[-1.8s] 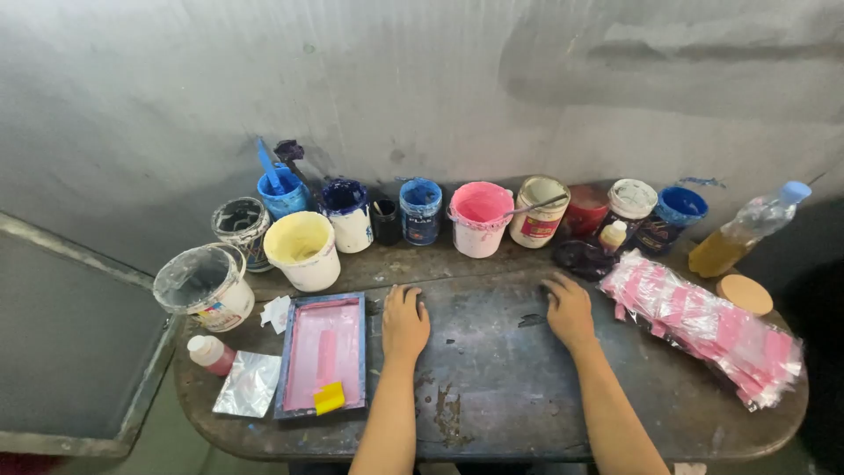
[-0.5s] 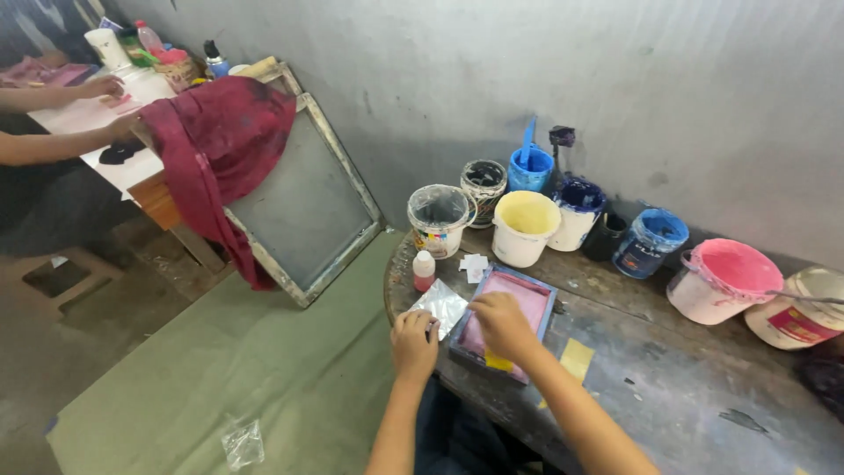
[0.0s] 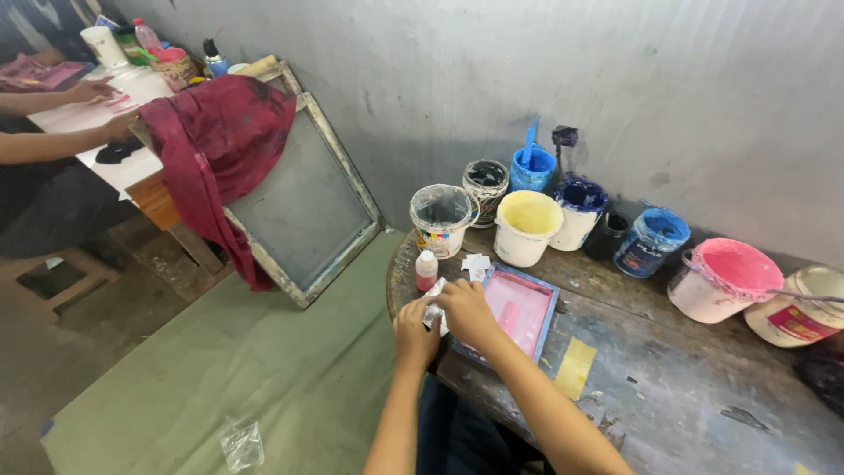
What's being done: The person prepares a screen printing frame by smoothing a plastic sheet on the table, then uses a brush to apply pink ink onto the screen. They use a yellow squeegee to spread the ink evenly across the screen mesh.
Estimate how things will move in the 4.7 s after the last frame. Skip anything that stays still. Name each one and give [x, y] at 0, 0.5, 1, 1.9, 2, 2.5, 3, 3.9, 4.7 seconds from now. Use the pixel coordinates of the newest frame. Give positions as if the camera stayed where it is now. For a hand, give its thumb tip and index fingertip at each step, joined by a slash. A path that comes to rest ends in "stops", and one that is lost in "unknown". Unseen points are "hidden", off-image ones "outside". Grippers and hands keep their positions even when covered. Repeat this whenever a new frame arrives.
clear plastic sheet: [435, 310] [446, 317] [472, 363] [726, 422] [708, 436] [672, 425] [683, 363] [666, 348] [687, 340]
left hand: [438, 318]/[434, 301] [427, 312]/[433, 296] [427, 315]/[432, 297] [434, 304]/[435, 296] [433, 309]/[440, 300] [582, 366]/[593, 360] [642, 365]/[630, 348] [657, 345]/[636, 316] [627, 312]/[635, 312]
right hand: [446, 306]/[440, 310] [457, 351]/[446, 345] [496, 385]/[479, 380] [765, 410]/[776, 391] [766, 414]/[767, 395] [743, 400]/[743, 378] [750, 399]/[769, 380] [695, 357]/[710, 339] [747, 364]/[747, 362]

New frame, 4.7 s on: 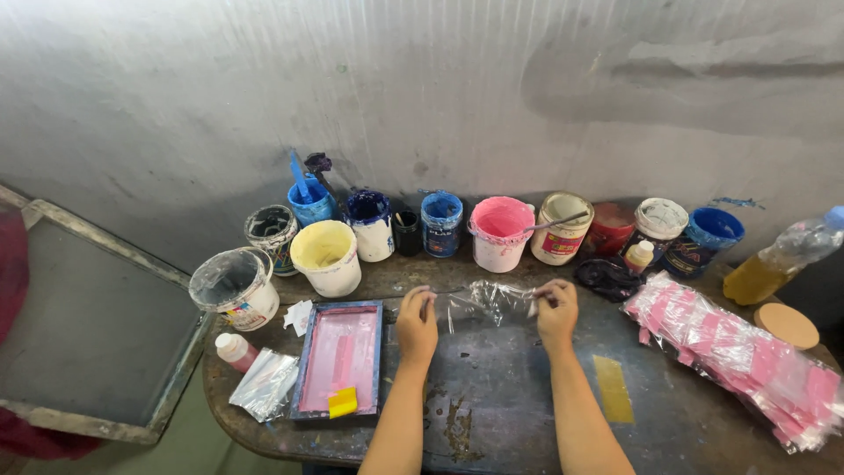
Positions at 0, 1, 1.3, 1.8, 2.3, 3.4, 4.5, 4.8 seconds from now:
left hand: [429, 301]/[434, 299] [431, 319]/[434, 317] [479, 328]/[475, 303] [474, 325]/[454, 304] [461, 323]/[439, 301] [464, 315]/[446, 289] [479, 329]/[446, 299] [478, 329]/[445, 298]
right hand: [540, 295]/[537, 295] [558, 298]/[555, 292] [492, 312]/[481, 288] [517, 313]/[526, 288] [507, 297]/[522, 272] [506, 319]/[518, 291] [519, 310]/[535, 288] [491, 305]/[503, 274]

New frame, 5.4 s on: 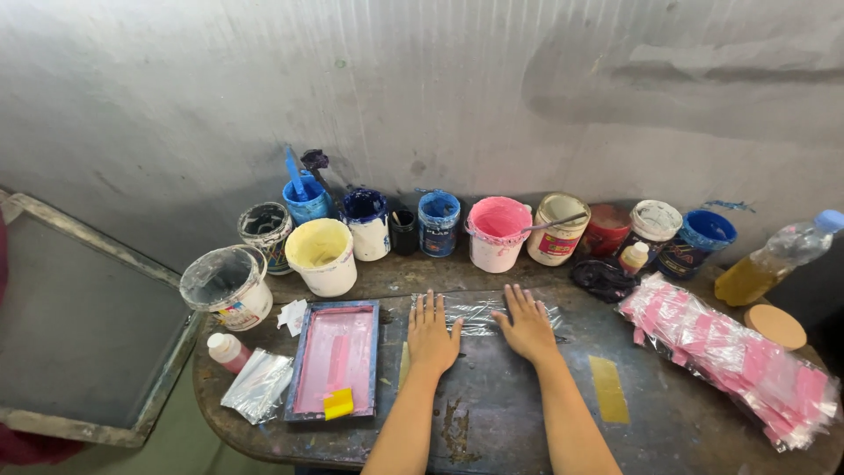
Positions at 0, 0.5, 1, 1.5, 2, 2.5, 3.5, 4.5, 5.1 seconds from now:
left hand: [461, 320]/[440, 298] [453, 317]/[424, 297] [457, 323]/[435, 299] [441, 326]/[426, 298] [452, 324]/[440, 302] [449, 322]/[444, 303] [457, 330]/[446, 303] [432, 321]/[429, 303] [427, 323]/[423, 304]
right hand: [491, 313]/[506, 287] [520, 306]/[538, 287] [534, 301]/[549, 285] [539, 311]/[542, 293] [533, 313]/[538, 295] [529, 314]/[535, 295] [535, 314]/[534, 302] [562, 307]/[560, 299] [551, 313]/[549, 304]

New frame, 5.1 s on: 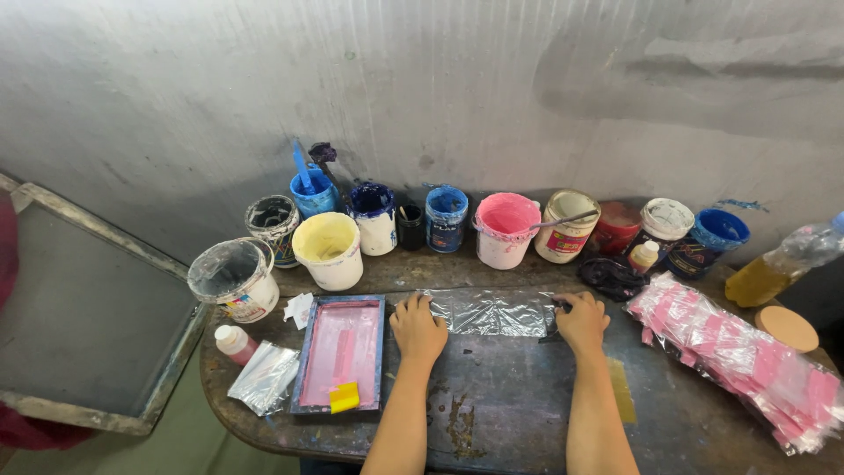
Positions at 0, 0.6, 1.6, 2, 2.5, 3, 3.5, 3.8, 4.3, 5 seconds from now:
small blue screen printing frame with pink mesh: [342, 352] [342, 352] [342, 352] [352, 350] [430, 308] [437, 304] [429, 308] [423, 308] [430, 308] [431, 310]
yellow squeegee: [344, 396] [344, 396] [344, 396] [355, 394] [441, 343] [448, 342] [439, 345] [431, 345] [439, 345] [439, 346]
left hand: [433, 318]/[429, 299] [434, 318]/[423, 297] [305, 372]/[293, 350] [323, 362]/[319, 343] [395, 315]/[396, 303] [398, 297]/[399, 288] [391, 300]/[392, 292] [383, 300]/[385, 294] [394, 302]/[393, 296] [398, 305]/[392, 294]
right hand: [557, 311]/[555, 301] [558, 310]/[559, 297] [437, 348]/[424, 331] [397, 363]/[389, 339] [476, 305]/[472, 288] [479, 305]/[474, 287] [473, 311]/[466, 293] stops

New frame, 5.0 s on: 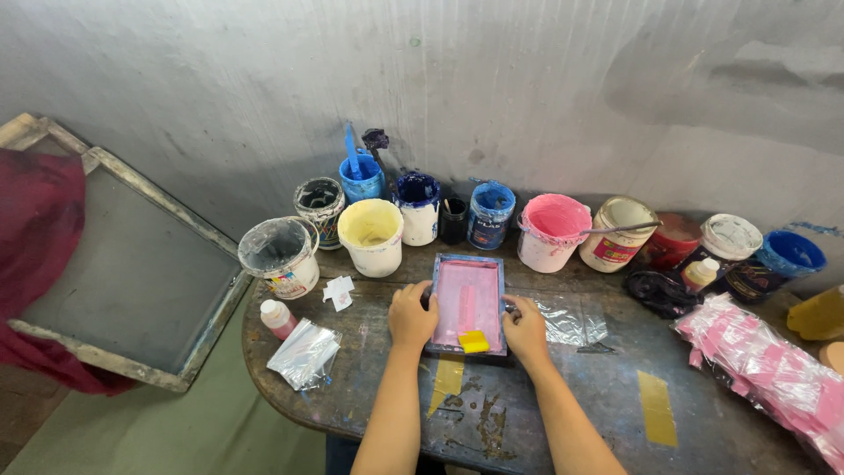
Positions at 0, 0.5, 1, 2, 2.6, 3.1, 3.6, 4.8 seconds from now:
right hand: [506, 314]/[503, 297] [508, 311]/[503, 295] [509, 309]/[498, 301] [510, 319]/[506, 302] [510, 320]/[507, 304] [512, 313]/[510, 299] [612, 241]/[639, 223] [636, 215]/[626, 218]

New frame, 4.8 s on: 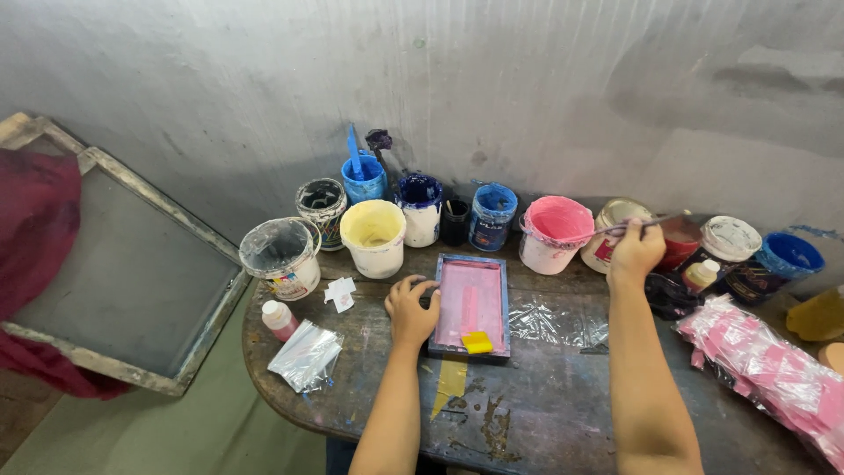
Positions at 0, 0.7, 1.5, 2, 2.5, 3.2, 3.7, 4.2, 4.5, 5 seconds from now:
long thin brush with pink ink: [630, 226] [634, 254] [554, 283] [558, 284] [550, 283] [551, 283] [557, 284] [556, 283] [553, 284] [563, 283]
right hand: [637, 217]/[627, 219] [674, 257]/[661, 256] [589, 275]/[580, 275] [595, 275]/[585, 277] [584, 276]/[575, 277] [586, 276]/[577, 277] [593, 277]/[583, 278] [592, 276]/[583, 277] [586, 277]/[578, 277] [604, 276]/[594, 277]

